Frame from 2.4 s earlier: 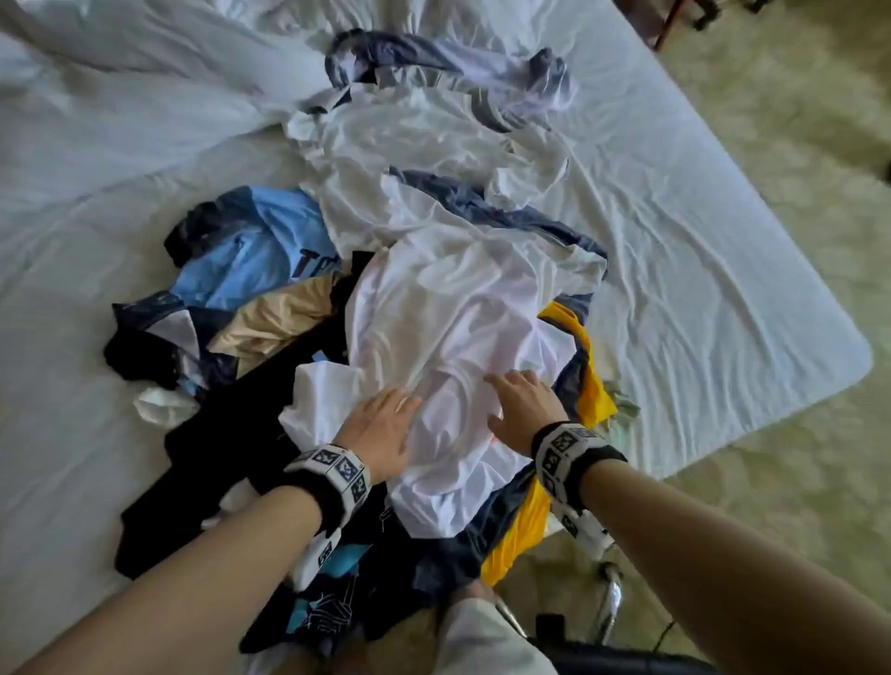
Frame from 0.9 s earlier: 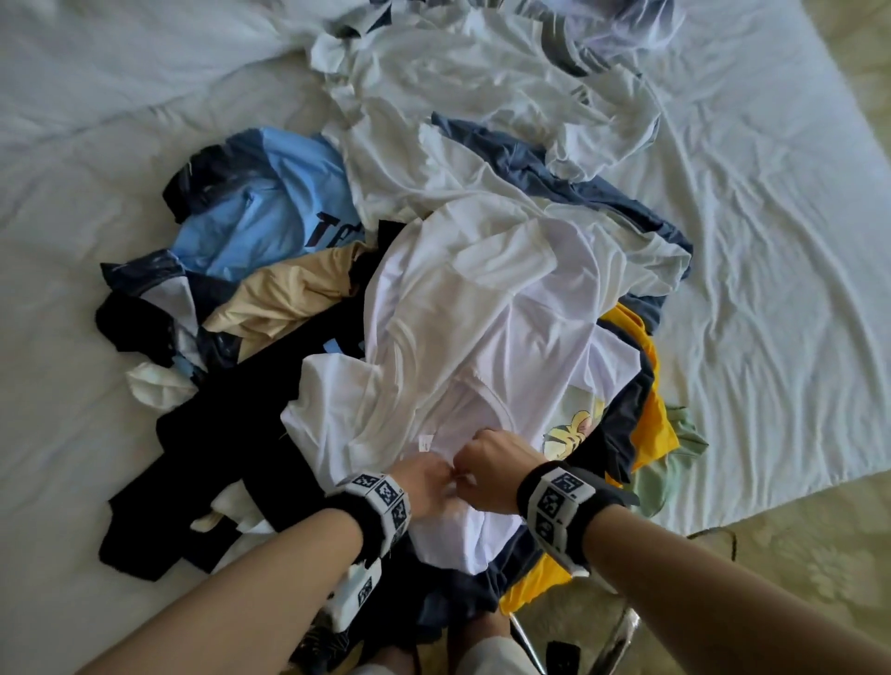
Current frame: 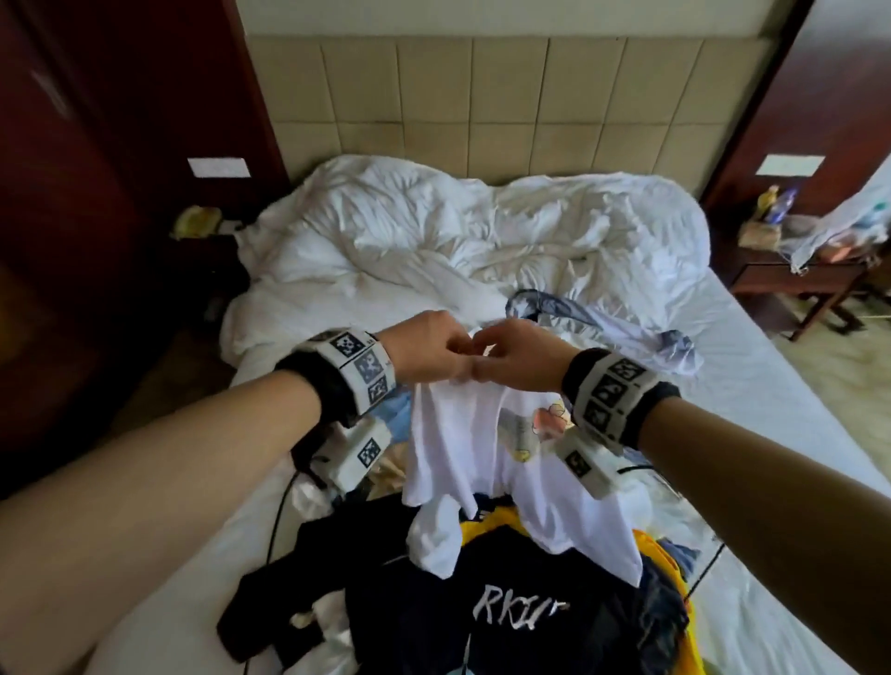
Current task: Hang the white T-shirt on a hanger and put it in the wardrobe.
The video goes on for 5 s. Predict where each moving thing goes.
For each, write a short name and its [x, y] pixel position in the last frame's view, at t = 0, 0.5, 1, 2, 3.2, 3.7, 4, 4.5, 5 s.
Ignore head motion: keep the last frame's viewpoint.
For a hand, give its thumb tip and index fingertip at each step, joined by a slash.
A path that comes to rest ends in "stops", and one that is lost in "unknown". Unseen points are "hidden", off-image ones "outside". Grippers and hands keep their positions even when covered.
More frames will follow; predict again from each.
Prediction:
white T-shirt with Tigger print: [508, 459] [366, 460] [91, 533] hidden hidden hidden hidden hidden hidden
left hand: [482, 371]/[463, 381] [193, 314]/[140, 328] outside unknown
right hand: [461, 364]/[470, 371] [434, 368]/[439, 327] [85, 343]/[102, 326] unknown

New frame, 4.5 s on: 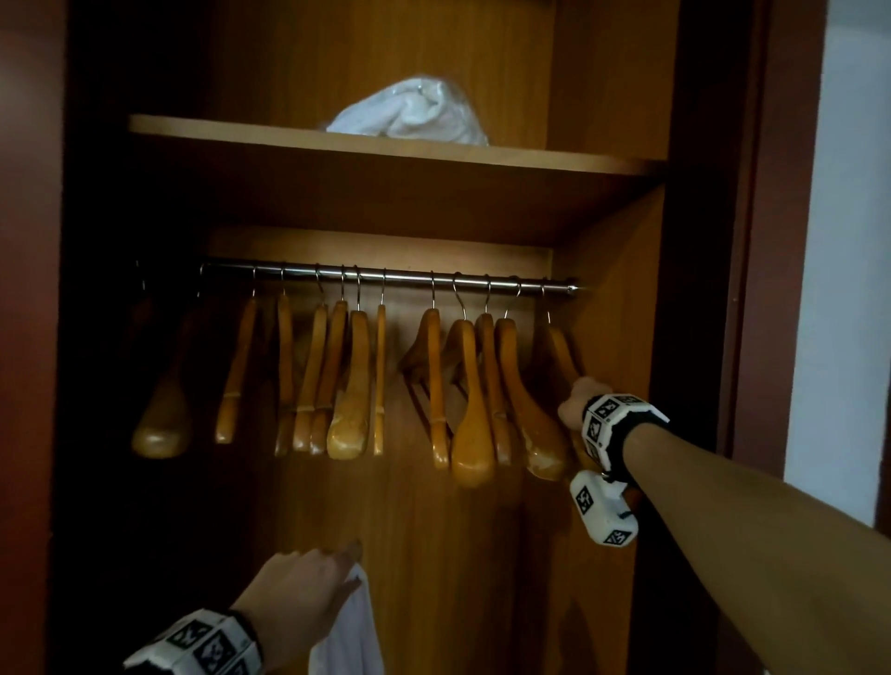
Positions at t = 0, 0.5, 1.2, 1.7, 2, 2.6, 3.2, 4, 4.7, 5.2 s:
white T-shirt with Tigger print: [348, 633] outside outside outside outside outside hidden hidden hidden hidden
wooden hanger: [565, 369] [582, 377] [636, 620] outside outside outside outside outside outside outside
left hand: [368, 570]/[368, 539] [364, 597]/[369, 570] outside outside outside outside outside outside outside outside
right hand: [570, 412]/[581, 405] [586, 436]/[607, 411] [616, 641]/[606, 623] outside outside outside outside outside outside outside

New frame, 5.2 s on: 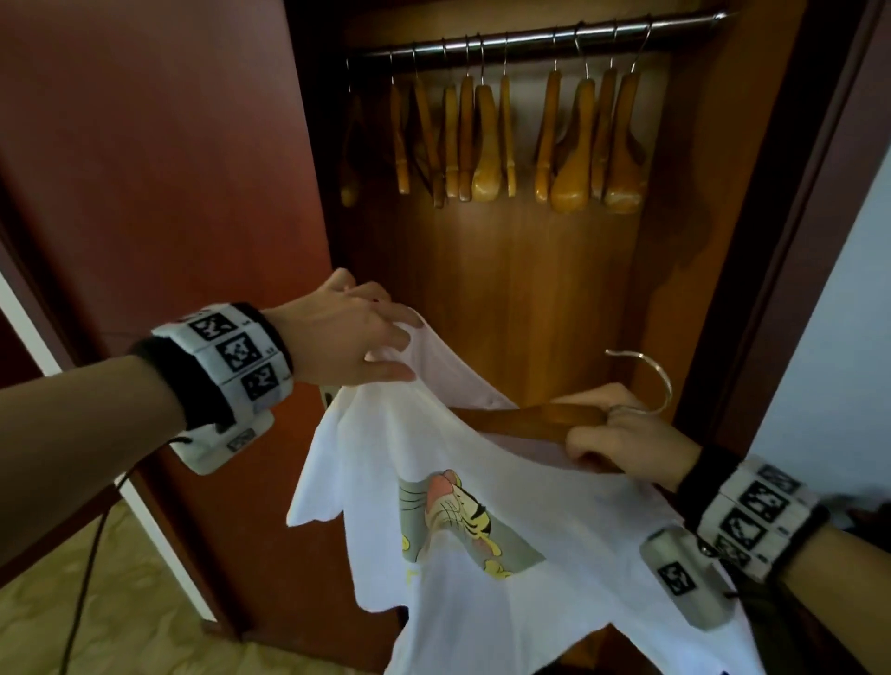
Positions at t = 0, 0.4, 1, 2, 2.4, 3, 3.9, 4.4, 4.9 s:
white T-shirt with Tigger print: [487, 529] [519, 543] [520, 535] [478, 485] [467, 473] [527, 506] [518, 510] [528, 495] [524, 516]
wooden hanger: [571, 425] [580, 351] [552, 336] [494, 261] [482, 252] [538, 289] [548, 310] [571, 271] [527, 298]
left hand: [409, 375]/[389, 366] [468, 403]/[461, 388] [505, 351]/[487, 364] [465, 294]/[450, 298] [456, 289]/[436, 297] [526, 321]/[490, 326] [367, 436]/[372, 364] [291, 484]/[280, 476] [475, 365]/[461, 338]
right hand: [565, 449]/[537, 431] [569, 371]/[551, 359] [590, 365]/[582, 340] [709, 591]/[733, 566] [832, 667]/[805, 627] [531, 311]/[542, 292] [546, 331]/[561, 325] [561, 299]/[574, 289] [528, 318]/[542, 304]

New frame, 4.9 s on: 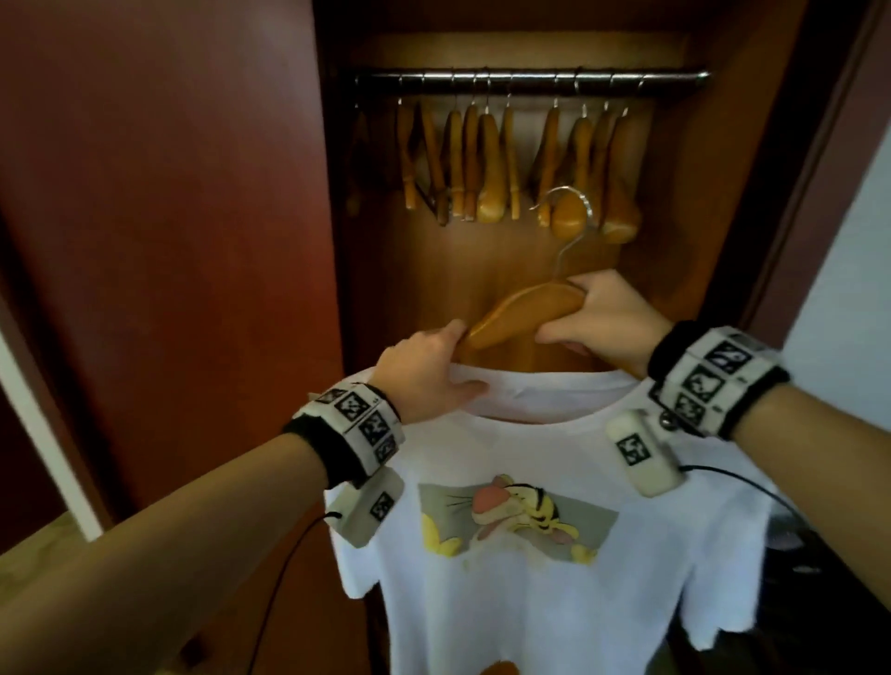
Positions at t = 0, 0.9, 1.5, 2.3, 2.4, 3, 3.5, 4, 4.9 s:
white T-shirt with Tigger print: [529, 529] [565, 511] [760, 435] [649, 293] [648, 287] [637, 305] [616, 307] stops
wooden hanger: [536, 317] [554, 299] [706, 198] [654, 143] [656, 139] [656, 152] stops
wooden hanger: [621, 178] [621, 178] [621, 178] [600, 171] [598, 169] [611, 180] [608, 164] [614, 147] outside
left hand: [482, 380]/[468, 353] [525, 329]/[515, 318] [598, 295]/[576, 244] [597, 211]/[594, 167] [595, 206]/[596, 163] [602, 206]/[600, 182] [587, 216]/[592, 169] [599, 208]/[598, 168] outside
right hand: [537, 336]/[552, 324] [726, 430]/[746, 423] [822, 263]/[871, 264] [684, 161]/[709, 167] [680, 159]/[706, 165] [654, 183]/[685, 170] [601, 215]/[612, 214] [604, 192]/[619, 191] outside

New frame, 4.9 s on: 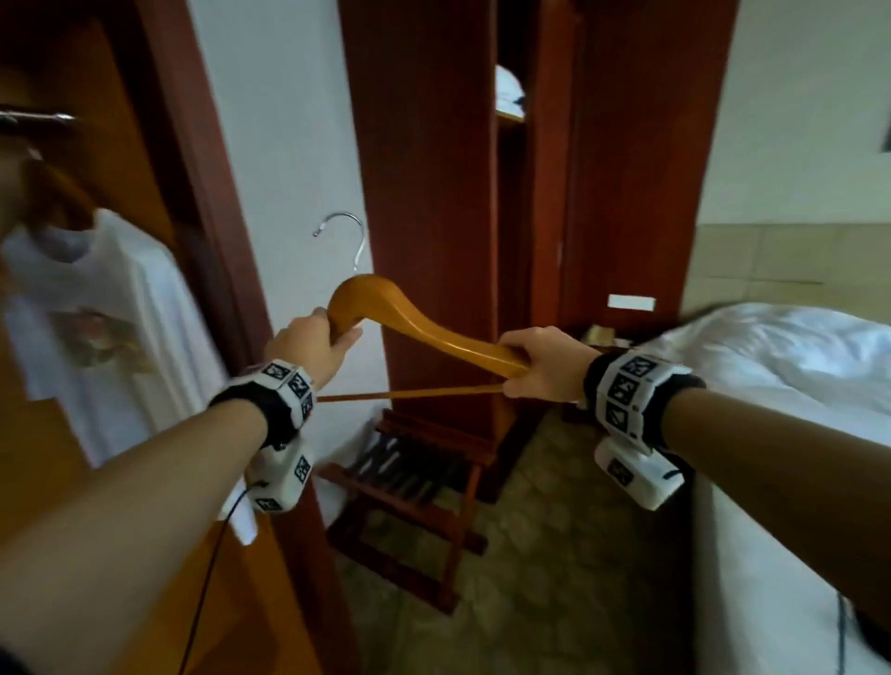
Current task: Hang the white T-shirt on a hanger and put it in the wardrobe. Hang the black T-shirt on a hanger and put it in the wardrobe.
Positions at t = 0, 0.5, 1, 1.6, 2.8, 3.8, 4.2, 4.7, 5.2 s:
wooden hanger: [390, 327] [783, 414] outside outside outside outside outside outside outside
left hand: [362, 327]/[328, 335] [754, 416]/[711, 408] outside outside outside outside outside outside outside
right hand: [499, 388]/[499, 370] [847, 486]/[859, 473] outside outside outside outside outside outside outside

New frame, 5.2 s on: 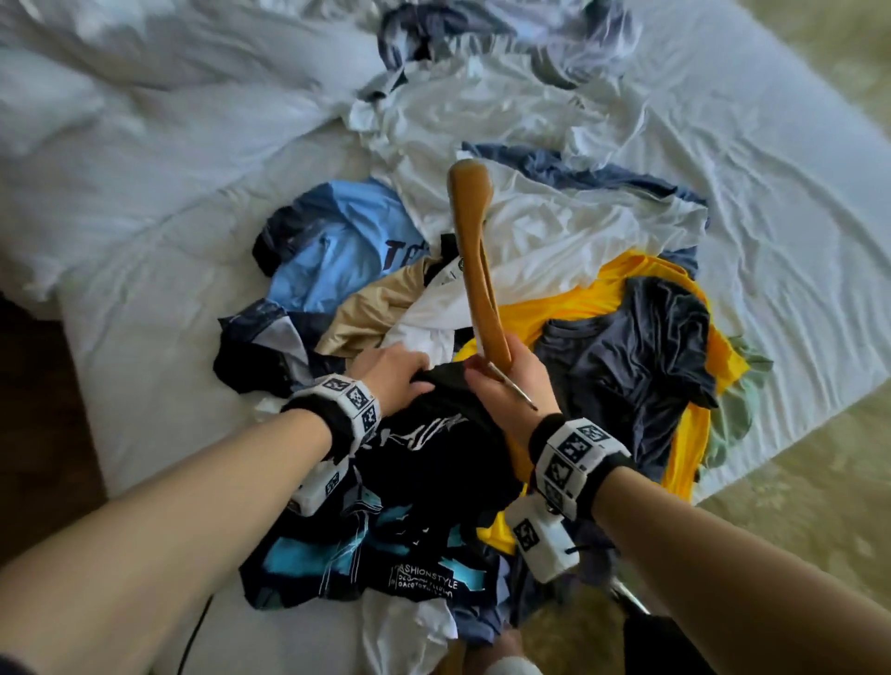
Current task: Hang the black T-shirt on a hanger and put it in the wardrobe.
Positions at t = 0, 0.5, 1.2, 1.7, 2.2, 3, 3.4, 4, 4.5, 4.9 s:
black T-shirt with white lettering: [397, 480] [336, 393] [151, 225] [114, 280] [43, 380] [35, 332] [104, 321] [197, 334] [203, 304] [210, 292]
wooden hanger: [491, 348] [186, 168] hidden hidden hidden hidden hidden hidden hidden hidden
left hand: [432, 381]/[422, 369] [137, 244]/[149, 193] unknown
right hand: [472, 369]/[477, 354] [164, 277]/[190, 233] unknown

